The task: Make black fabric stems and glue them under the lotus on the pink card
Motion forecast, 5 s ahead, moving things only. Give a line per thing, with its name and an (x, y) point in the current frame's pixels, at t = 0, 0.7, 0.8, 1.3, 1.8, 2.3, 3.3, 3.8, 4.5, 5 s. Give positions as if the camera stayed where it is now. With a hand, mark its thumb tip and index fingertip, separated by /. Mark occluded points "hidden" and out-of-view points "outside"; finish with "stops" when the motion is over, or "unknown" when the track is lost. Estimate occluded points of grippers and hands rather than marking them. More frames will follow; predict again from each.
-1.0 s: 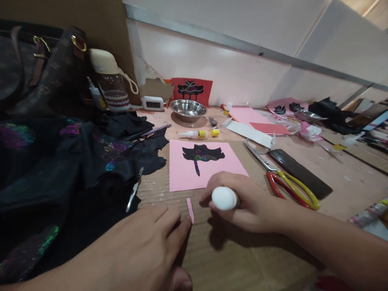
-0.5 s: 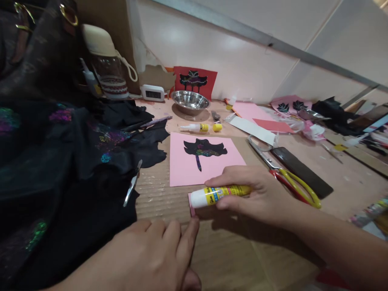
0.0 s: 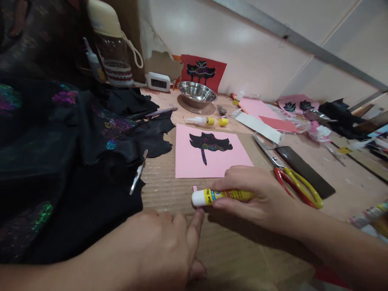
yellow glue stick with white tip: (221, 196) (224, 197) (224, 196) (227, 176) (219, 192) (226, 175) (218, 191) (225, 189) (226, 186) (230, 190)
black fabric stem with pink backing: (196, 196) (195, 195) (195, 196) (195, 197) (196, 202) (195, 197) (195, 200) (196, 200) (201, 200) (202, 204)
left hand: (194, 258)/(201, 218) (190, 259)/(198, 221) (191, 257)/(200, 219) (186, 259)/(197, 219) (185, 258)/(198, 218) (187, 255)/(200, 217) (189, 261)/(200, 217) (190, 260)/(201, 216) (188, 181)/(193, 186) (195, 184)/(195, 194)
right hand: (210, 202)/(208, 195) (215, 198)/(212, 195) (213, 198)/(210, 195) (217, 184)/(214, 176) (209, 193)/(208, 190) (215, 181)/(213, 173) (206, 196)/(207, 190) (216, 189)/(214, 186) (219, 183)/(215, 184) (223, 189)/(218, 186)

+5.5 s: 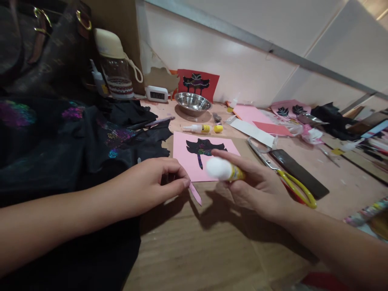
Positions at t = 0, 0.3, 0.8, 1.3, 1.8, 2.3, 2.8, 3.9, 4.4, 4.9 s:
yellow glue stick with white tip: (226, 171) (223, 173) (216, 183) (214, 185) (216, 182) (214, 185) (214, 183) (208, 199) (215, 190) (211, 204)
black fabric stem with pink backing: (195, 193) (200, 204) (201, 200) (199, 198) (199, 194) (199, 198) (199, 198) (187, 193) (186, 199) (187, 197)
left hand: (191, 183)/(189, 193) (193, 191)/(192, 201) (194, 188)/(199, 200) (197, 193)/(192, 198) (184, 181)/(192, 185) (201, 186)/(197, 190) (198, 185)/(198, 191) (187, 185)/(182, 189) stops
right hand: (220, 185)/(210, 166) (204, 193)/(210, 192) (204, 203)/(204, 204) (199, 202)/(200, 200) (201, 200)/(202, 200) (200, 203)/(202, 205) (201, 202)/(202, 202) (202, 204)/(201, 199) (211, 189)/(213, 188) (206, 206)/(207, 203)

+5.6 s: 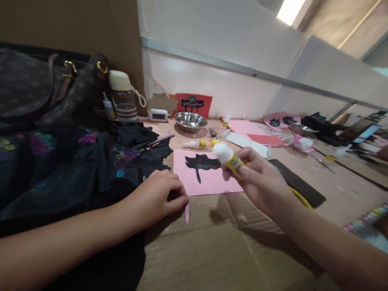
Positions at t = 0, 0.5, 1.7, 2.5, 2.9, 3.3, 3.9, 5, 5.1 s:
yellow glue stick with white tip: (230, 160) (235, 138) stops
black fabric stem with pink backing: (187, 213) (186, 212) (186, 167) (200, 163) (215, 189) (214, 178) (209, 186) (210, 208) (212, 202)
pink card with black fabric lotus: (205, 171) (205, 171) (205, 171) (205, 171) (200, 191) (200, 195) stops
left hand: (187, 199)/(182, 205) (187, 199)/(183, 204) (178, 157)/(175, 168) (182, 163)/(186, 158) (190, 265)/(190, 207) (198, 208)/(190, 207) (209, 184)/(197, 194) (208, 191)/(203, 193) (203, 192)/(201, 178)
right hand: (233, 171)/(232, 164) (230, 137)/(230, 134) (195, 179)/(192, 173) (207, 166)/(206, 172) (226, 195)/(226, 200) (232, 193)/(222, 195) (226, 195)/(215, 192) (224, 214)/(212, 215) (221, 208)/(213, 210)

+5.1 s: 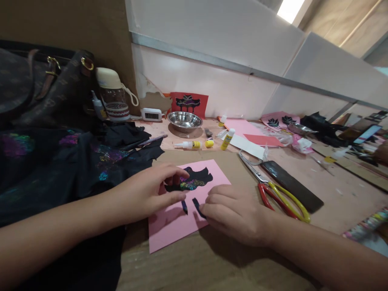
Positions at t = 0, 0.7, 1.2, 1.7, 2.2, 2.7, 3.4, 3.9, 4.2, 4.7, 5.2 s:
black fabric stem with pink backing: (198, 209) (193, 210) (193, 211) (192, 209) (193, 211) (194, 215) (193, 214) (193, 213) (193, 216) (193, 215) (193, 212)
pink card with black fabric lotus: (189, 201) (184, 209) stops
left hand: (190, 198)/(190, 181) (169, 246)/(182, 186) (168, 244)/(184, 190) (169, 245)/(188, 194) (170, 244)/(194, 200) (170, 241)/(194, 203) (172, 244)/(196, 204) (174, 244)/(195, 208) (173, 244)/(195, 207) (169, 240)/(189, 195) (170, 240)/(190, 196)
right hand: (207, 216)/(200, 217) (200, 212)/(197, 218) (198, 213)/(194, 215) (195, 210)/(194, 215) (195, 210)/(195, 216) (194, 212)/(194, 217) (211, 213)/(200, 216) (207, 228)/(198, 233) (212, 233)/(199, 239) (203, 224)/(192, 219) (208, 232)/(199, 230)

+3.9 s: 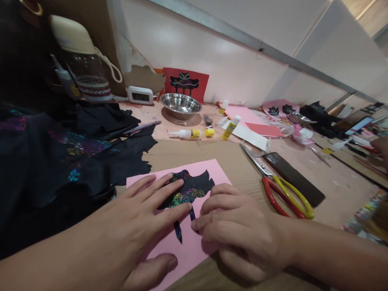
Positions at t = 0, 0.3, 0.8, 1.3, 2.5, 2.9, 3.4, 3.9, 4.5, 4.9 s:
left hand: (171, 256)/(196, 212) (171, 256)/(196, 211) (165, 250)/(189, 199) (167, 251)/(191, 200) (172, 255)/(185, 198) (174, 256)/(185, 197) (173, 255)/(185, 197) (167, 250)/(185, 189) (168, 223)/(165, 172) (168, 212)/(170, 162)
right hand: (214, 242)/(203, 251) (220, 247)/(206, 261) (209, 235)/(195, 230) (214, 247)/(203, 245) (216, 249)/(202, 243) (213, 239)/(199, 230) (212, 238)/(199, 233) (235, 197)/(223, 206) (210, 188)/(210, 150) (208, 194)/(206, 154)

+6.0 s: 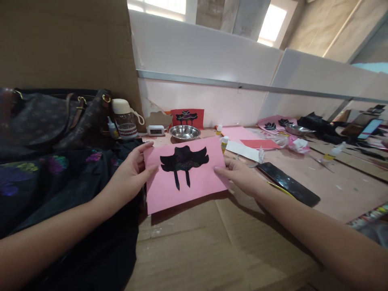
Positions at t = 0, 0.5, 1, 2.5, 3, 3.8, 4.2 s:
pink card with black fabric lotus: (186, 172) (191, 180) stops
left hand: (160, 162)/(154, 143) (178, 208)/(183, 190) stops
right hand: (213, 168)/(208, 170) (213, 171)/(212, 167) (199, 207)/(197, 203) (198, 206)/(195, 203) (199, 206)/(195, 202) (198, 205)/(196, 201) (197, 207)/(192, 191)

